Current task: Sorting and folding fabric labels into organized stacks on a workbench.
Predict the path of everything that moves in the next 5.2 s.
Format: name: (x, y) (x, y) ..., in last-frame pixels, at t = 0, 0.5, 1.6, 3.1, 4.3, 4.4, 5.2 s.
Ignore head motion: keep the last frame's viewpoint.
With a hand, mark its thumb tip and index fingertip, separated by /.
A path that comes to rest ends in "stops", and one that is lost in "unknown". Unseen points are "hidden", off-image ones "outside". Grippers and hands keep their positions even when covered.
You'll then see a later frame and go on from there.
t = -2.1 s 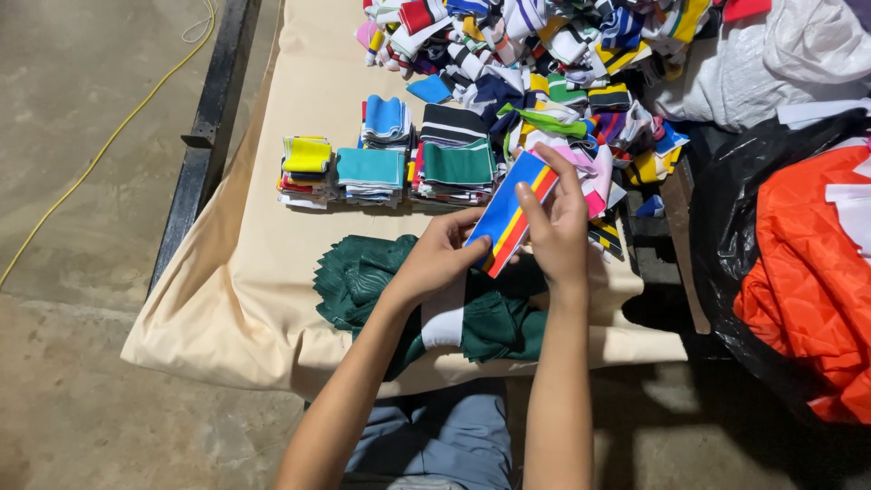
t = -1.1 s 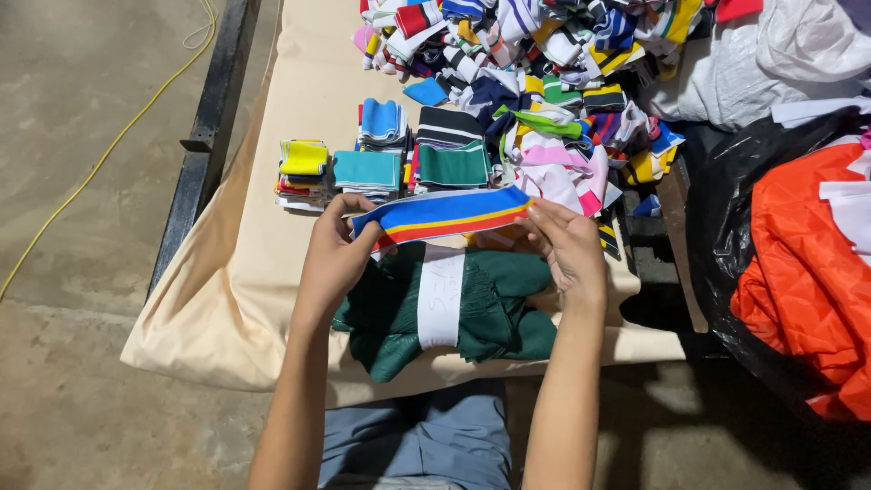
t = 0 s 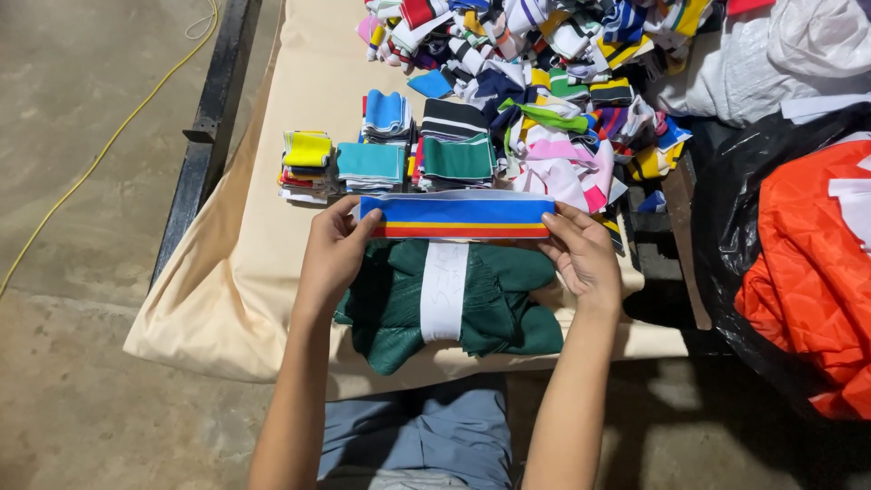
blue, yellow and red striped fabric strip: (456, 216) (455, 220) (451, 217) (453, 223) (458, 195) (460, 189) (471, 210)
left hand: (379, 210)/(385, 198) (377, 204)/(389, 198) (447, 210)/(444, 200) (459, 218)/(458, 205) (406, 185)/(411, 179) (411, 179)/(417, 174) (465, 199)/(464, 189)
right hand: (544, 214)/(550, 206) (543, 222)/(550, 210) (451, 213)/(464, 208) (462, 211)/(465, 207) (501, 191)/(497, 201) (500, 184)/(496, 193) (476, 203)/(481, 205)

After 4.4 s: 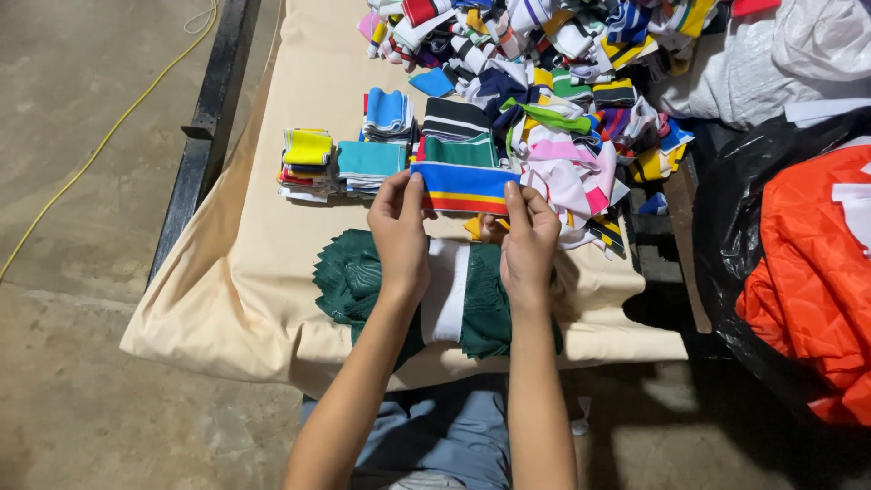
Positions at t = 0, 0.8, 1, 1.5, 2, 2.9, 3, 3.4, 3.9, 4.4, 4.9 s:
blue, yellow and red striped fabric strip: (465, 188) (476, 209) (476, 209) (483, 203) (470, 216) (458, 203) (448, 203) (351, 154) (307, 146) (302, 143) (300, 140)
left hand: (417, 177)/(423, 172) (471, 198)/(470, 188) (477, 203)/(474, 195) (464, 217)/(485, 211) (466, 202)/(467, 190) (449, 190)/(441, 184) (440, 192)/(430, 186) (330, 163)/(308, 154) (304, 159)/(294, 158) stops
right hand: (506, 183)/(502, 193) (482, 202)/(486, 204) (480, 202)/(484, 203) (481, 199)/(481, 204) (489, 209)/(488, 210) (469, 205)/(475, 203) (462, 206)/(468, 203) (351, 136)/(351, 125) (302, 137)/(299, 127) (291, 125)/(298, 106) (266, 154)/(302, 124)

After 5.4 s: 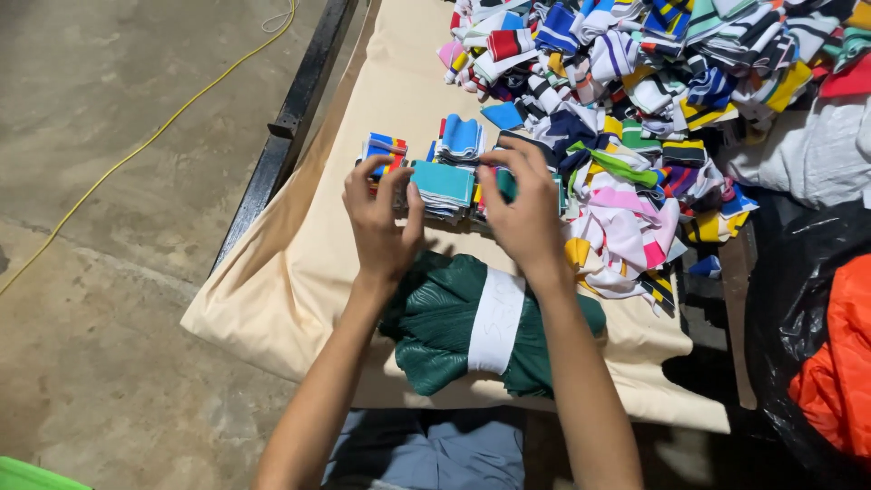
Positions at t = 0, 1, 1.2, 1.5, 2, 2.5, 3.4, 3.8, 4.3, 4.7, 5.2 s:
black fabric strip with yellow stripe: (657, 289) (657, 289) (657, 289) (657, 289) (657, 289) (622, 265) (548, 217) (545, 215) (523, 216) (515, 224) (522, 227)
bunch of pink and white fabric scraps: (625, 227) (625, 227) (623, 216) (605, 222) (617, 234) (627, 241) (643, 292) stops
left hand: (412, 185)/(411, 170) (584, 259)/(579, 273) (591, 274)/(577, 275) (598, 287)/(575, 270) (598, 268)/(587, 219) (573, 249)/(577, 243) (535, 224)/(541, 237) (530, 223)/(540, 223) (514, 209)/(532, 203) (496, 207)/(511, 196) (518, 213)/(532, 208)
right hand: (486, 168)/(482, 156) (595, 223)/(615, 215) (586, 244)/(619, 224) (598, 235)/(606, 228) (609, 237)/(599, 234) (646, 254)/(634, 225) (550, 257)/(547, 255) (544, 253)/(569, 230) (590, 243)/(599, 241) (623, 259)/(631, 263) (551, 255)/(552, 225)

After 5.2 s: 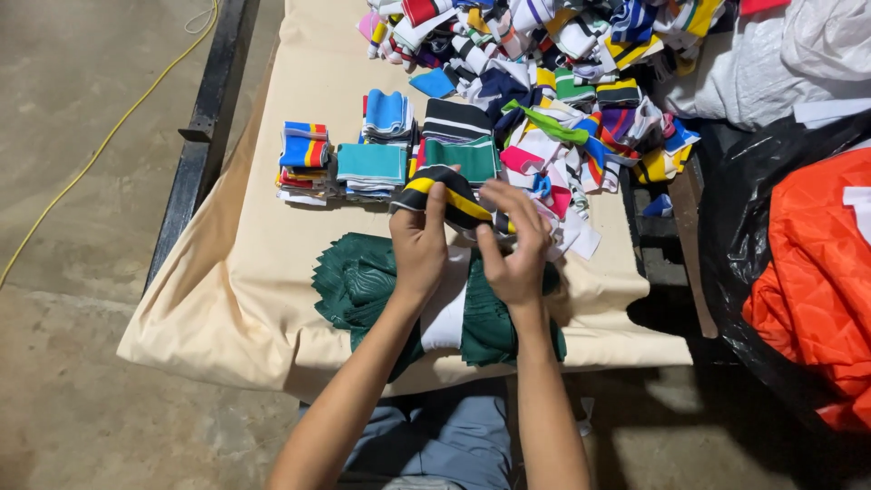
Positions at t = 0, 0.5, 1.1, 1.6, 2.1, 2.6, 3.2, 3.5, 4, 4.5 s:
black fabric strip with yellow stripe: (449, 199) (521, 216) (517, 193) (486, 276) (483, 222) (481, 214) (502, 138) (470, 169) (459, 178) (506, 205)
left hand: (439, 185)/(454, 177) (477, 191)/(476, 227) (496, 226)/(513, 214) (487, 198)/(493, 182) (502, 164)/(504, 156) (475, 156)/(483, 129) (474, 183)/(496, 159) (471, 146)/(483, 163) (467, 140)/(462, 137) (485, 199)/(515, 190)
right hand: (482, 223)/(477, 191) (572, 178)/(551, 177) (524, 174)/(509, 156) (629, 202)/(540, 296) (503, 190)/(500, 190) (490, 168)/(489, 166) (533, 79)/(516, 60) (483, 121)/(464, 92) (448, 213)/(452, 197) (548, 136)/(483, 143)

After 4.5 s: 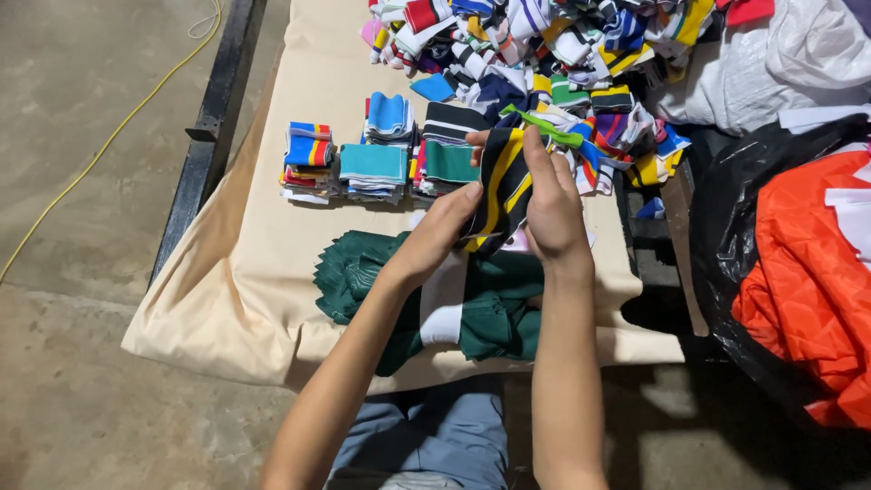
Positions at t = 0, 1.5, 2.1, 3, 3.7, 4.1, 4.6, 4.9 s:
black fabric strip with yellow stripe: (499, 188) (485, 209) (503, 219) (473, 187) (493, 183) (480, 216) (477, 213) (483, 204)
left hand: (480, 190)/(509, 184) (459, 173)/(475, 179) (507, 211)/(517, 219) (454, 164)/(464, 160) (392, 148)/(405, 147) (442, 196)/(440, 196) (443, 190)/(450, 168) (461, 218)/(469, 173)
right hand: (539, 130)/(479, 137) (516, 219)/(537, 180) (516, 168)/(506, 187) (494, 219)/(485, 220) (594, 217)/(594, 203) (527, 231)/(536, 191) (492, 201)/(504, 195) (501, 195)/(492, 194)

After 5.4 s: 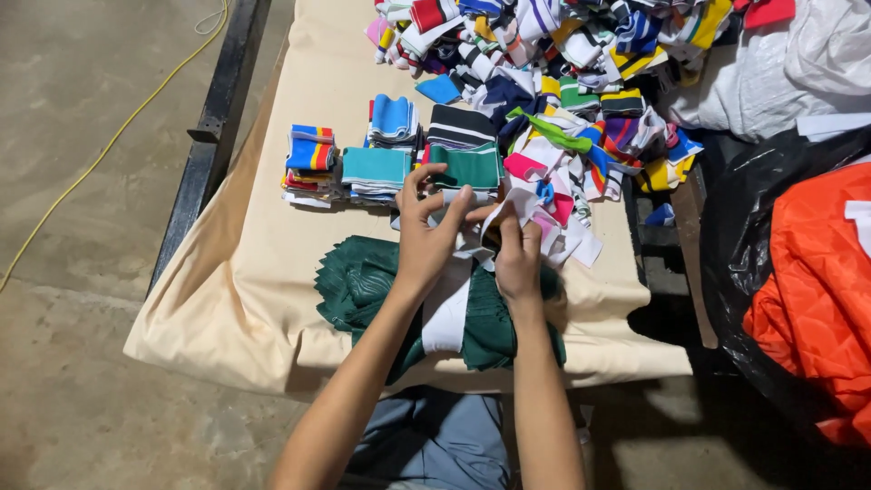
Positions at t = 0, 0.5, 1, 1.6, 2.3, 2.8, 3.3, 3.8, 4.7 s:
black fabric strip with yellow stripe: (490, 220) (488, 219) (492, 219) (487, 225) (461, 200) (423, 174) (404, 197) (401, 205) (411, 225)
left hand: (469, 191)/(474, 205) (466, 200)/(484, 192) (479, 207)/(503, 213) (474, 209)/(497, 199) (432, 143)/(463, 147) (330, 83)/(370, 56) (217, 138)/(232, 113) (225, 156)/(241, 136) (264, 162)/(275, 138)
right hand: (501, 204)/(465, 213) (486, 200)/(479, 216) (489, 199)/(489, 208) (498, 203)/(489, 235) (460, 226)/(468, 234) (486, 251)/(477, 252) (571, 225)/(547, 226) (554, 241)/(561, 222) (557, 232)/(561, 229)

